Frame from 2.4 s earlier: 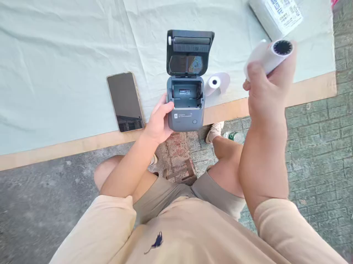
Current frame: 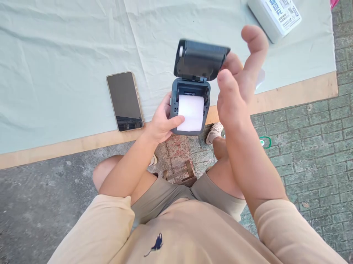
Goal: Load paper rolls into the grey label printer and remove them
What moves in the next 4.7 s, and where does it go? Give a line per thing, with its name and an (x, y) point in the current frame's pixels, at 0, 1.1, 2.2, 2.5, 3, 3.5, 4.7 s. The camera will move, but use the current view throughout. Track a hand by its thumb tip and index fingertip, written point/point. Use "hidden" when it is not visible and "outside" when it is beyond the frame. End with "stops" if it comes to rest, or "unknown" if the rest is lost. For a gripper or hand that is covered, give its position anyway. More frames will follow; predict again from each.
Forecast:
grey label printer: (191, 95) (188, 91) (183, 91) (182, 91) (184, 89) (185, 89) (191, 92)
paper roll with small core: (191, 106) (189, 98) (211, 83) (215, 80) stops
paper roll with large black core: (258, 78) (258, 78) (258, 78) (258, 78) (258, 78) (267, 61) (192, 104)
left hand: (185, 114)/(182, 96) (168, 93)/(180, 91) (170, 95)/(178, 92) (169, 94)/(177, 93) (171, 93)/(179, 92) (172, 93)/(179, 89) (186, 112)/(182, 92)
right hand: (222, 76)/(235, 39) (194, 91)/(193, 93) unknown

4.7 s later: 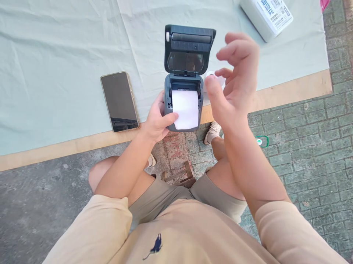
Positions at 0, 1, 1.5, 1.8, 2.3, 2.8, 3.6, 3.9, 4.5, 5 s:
grey label printer: (185, 91) (179, 98) (187, 94) (186, 91) (185, 90) (185, 90) (184, 90) (184, 90) (183, 93) (180, 87)
paper roll with small core: (210, 77) (210, 77) (210, 77) (210, 77) (210, 77) (210, 77) (220, 67) (186, 91) (192, 92) (177, 98)
paper roll with large black core: (185, 103) (178, 116) (190, 103) (232, 65) (250, 64) (239, 59) (236, 66) (235, 70) stops
left hand: (180, 111)/(176, 91) (159, 92)/(171, 92) (179, 108)/(179, 93) (175, 100)/(178, 91) (172, 95)/(178, 92) (172, 96)/(178, 89) (173, 98)/(176, 89) (176, 99)/(175, 91) (181, 101)/(176, 90) (169, 95)/(176, 92)
right hand: (209, 78)/(214, 62) (182, 108)/(184, 72) (194, 104)/(185, 92) (222, 86)/(216, 63) (242, 74)/(248, 61) (231, 71)/(238, 52) (217, 74)/(233, 62) (195, 93)/(185, 84) (197, 94)/(190, 84) (179, 104)/(180, 109)

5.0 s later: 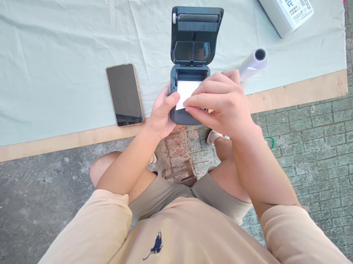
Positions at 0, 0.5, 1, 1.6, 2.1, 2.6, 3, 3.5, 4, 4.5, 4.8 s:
grey label printer: (190, 81) (197, 97) (193, 97) (193, 82) (197, 85) (187, 80) (186, 80) (190, 81) (192, 86) (195, 96) (192, 96)
paper roll with small core: (189, 91) (197, 116) (190, 114) (195, 88) (202, 89) (234, 69) (219, 79) stops
paper roll with large black core: (254, 63) (254, 63) (254, 63) (254, 63) (254, 63) (254, 63) (254, 63) (285, 36) (193, 88) (194, 118) (193, 117)
left hand: (180, 88)/(185, 86) (195, 116)/(186, 87) (173, 86)/(186, 87) (178, 86)/(187, 83) (190, 97)/(185, 83) (176, 85)/(183, 85) (177, 86)/(182, 86) (181, 87)/(185, 85) (184, 92)/(184, 84) (191, 118)/(185, 87) (169, 86)/(186, 84)
right hand: (190, 98)/(189, 104) (246, 48)/(245, 37) (188, 103)/(199, 60) (206, 73)/(206, 83) (203, 96)/(199, 77) (211, 72)/(218, 70) (242, 68)/(256, 60) (211, 75)/(216, 67) (191, 92)/(187, 96) (203, 88)/(206, 62) (195, 99)/(193, 75)

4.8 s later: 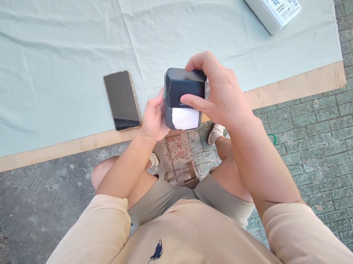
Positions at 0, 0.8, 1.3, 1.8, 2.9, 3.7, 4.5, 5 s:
grey label printer: (185, 98) (182, 83) (182, 83) (180, 81) (183, 85) (185, 95) (189, 86) (192, 87)
paper roll with small core: (210, 79) (210, 79) (210, 79) (210, 79) (187, 88) (188, 115) (191, 94) (195, 90)
paper roll with large black core: (185, 117) (184, 92) (263, 39) (241, 65) (244, 69) stops
left hand: (161, 89)/(179, 86) (170, 94)/(177, 87) (171, 91)/(178, 87) (166, 86)/(177, 86) (174, 92)/(174, 85) (185, 118)/(176, 85) (154, 83)/(177, 83) (182, 100)/(180, 88)
right hand: (187, 100)/(183, 77) (190, 84)/(190, 82) (266, 64)/(267, 25) (234, 77)/(244, 57) (194, 91)/(172, 73) (194, 81)/(203, 43) (220, 52)/(229, 75) (200, 97)/(189, 76)

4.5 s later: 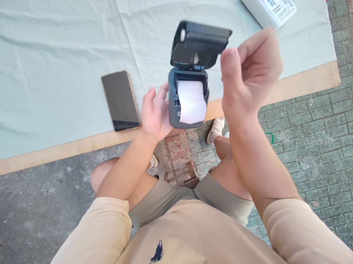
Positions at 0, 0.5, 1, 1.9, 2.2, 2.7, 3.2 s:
grey label printer: (189, 87) (192, 87) (182, 83) stops
paper roll with small core: (191, 94) (195, 90) (219, 72) (211, 78) stops
paper roll with large black core: (243, 69) (243, 69) (243, 69) (256, 76) (267, 58) (273, 60) (263, 68)
left hand: (154, 83)/(177, 84) (182, 100)/(180, 88) (171, 91)/(178, 88) (172, 90)/(178, 88) (172, 90)/(178, 87) (174, 89)/(178, 85) (177, 81)/(170, 75)
right hand: (221, 52)/(229, 74) (200, 97)/(189, 76) (202, 81)/(212, 73) (242, 81)/(249, 68) (260, 64)/(276, 53) (299, 41)/(262, 51) (268, 46)/(258, 64)

